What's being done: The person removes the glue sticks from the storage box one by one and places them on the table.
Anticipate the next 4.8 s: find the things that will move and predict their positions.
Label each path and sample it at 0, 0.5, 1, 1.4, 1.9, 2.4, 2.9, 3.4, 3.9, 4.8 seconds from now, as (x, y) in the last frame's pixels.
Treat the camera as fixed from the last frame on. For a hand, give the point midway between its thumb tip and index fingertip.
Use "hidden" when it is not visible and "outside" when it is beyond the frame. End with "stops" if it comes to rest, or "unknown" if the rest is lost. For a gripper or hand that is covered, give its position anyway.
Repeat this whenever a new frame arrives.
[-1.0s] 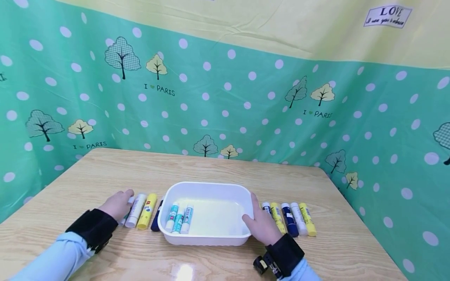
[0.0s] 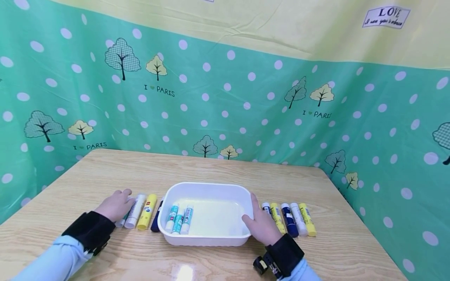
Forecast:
white glue stick with teal label: (187, 220) (187, 220) (187, 220) (187, 220) (187, 220) (187, 220) (196, 223) (196, 225) hidden hidden
left hand: (128, 197) (138, 190) (179, 184) (208, 191) (199, 202) (197, 210) (198, 218) (202, 214) stops

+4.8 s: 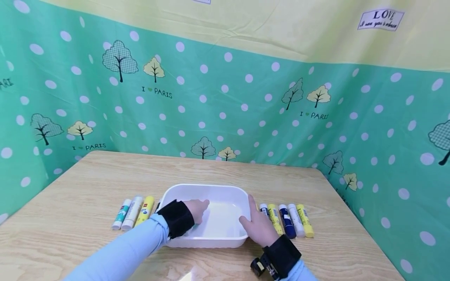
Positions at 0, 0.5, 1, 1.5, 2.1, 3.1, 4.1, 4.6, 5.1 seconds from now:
white glue stick with teal label: hidden hidden hidden (166, 183) (125, 193) (117, 205) (110, 222) hidden hidden
left hand: (200, 216) (203, 210) (197, 194) (167, 183) (126, 192) (114, 202) (120, 196) (123, 195) (133, 186)

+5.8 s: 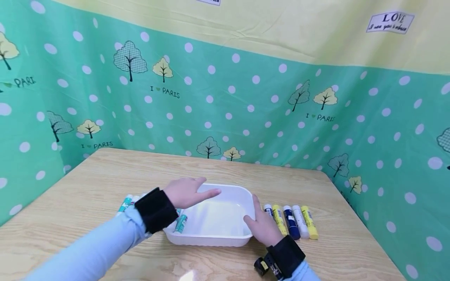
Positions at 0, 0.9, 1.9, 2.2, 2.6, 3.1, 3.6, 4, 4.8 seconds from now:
white glue stick with turquoise label: (181, 222) (181, 222) hidden hidden hidden (197, 175) (149, 175) (131, 181) (125, 193)
left hand: (206, 188) (195, 209) (194, 213) (197, 210) (206, 200) (195, 179) (148, 175) (128, 181) (123, 195)

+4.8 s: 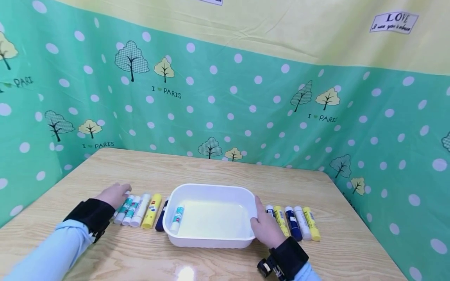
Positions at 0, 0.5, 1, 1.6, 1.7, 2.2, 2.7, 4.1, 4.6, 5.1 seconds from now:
white glue stick with turquoise label: (126, 194) (119, 206) (118, 209) (118, 210) (118, 210) hidden hidden (116, 210) stops
left hand: (124, 195) (121, 199) (121, 200) (121, 199) (121, 199) (126, 191) (136, 185) (194, 213) (194, 216) (200, 219)

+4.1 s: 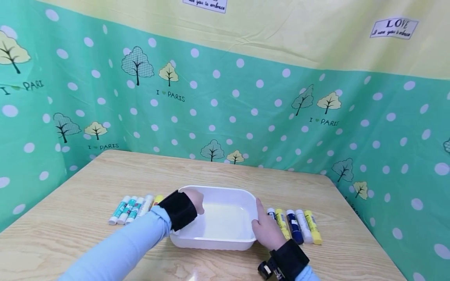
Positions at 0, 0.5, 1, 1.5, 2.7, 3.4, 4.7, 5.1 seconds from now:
white glue stick with turquoise label: hidden hidden hidden hidden hidden (186, 178) (120, 195) (117, 198)
left hand: (195, 213) (196, 216) (201, 220) (202, 216) (207, 207) (186, 175) (119, 194) (115, 197)

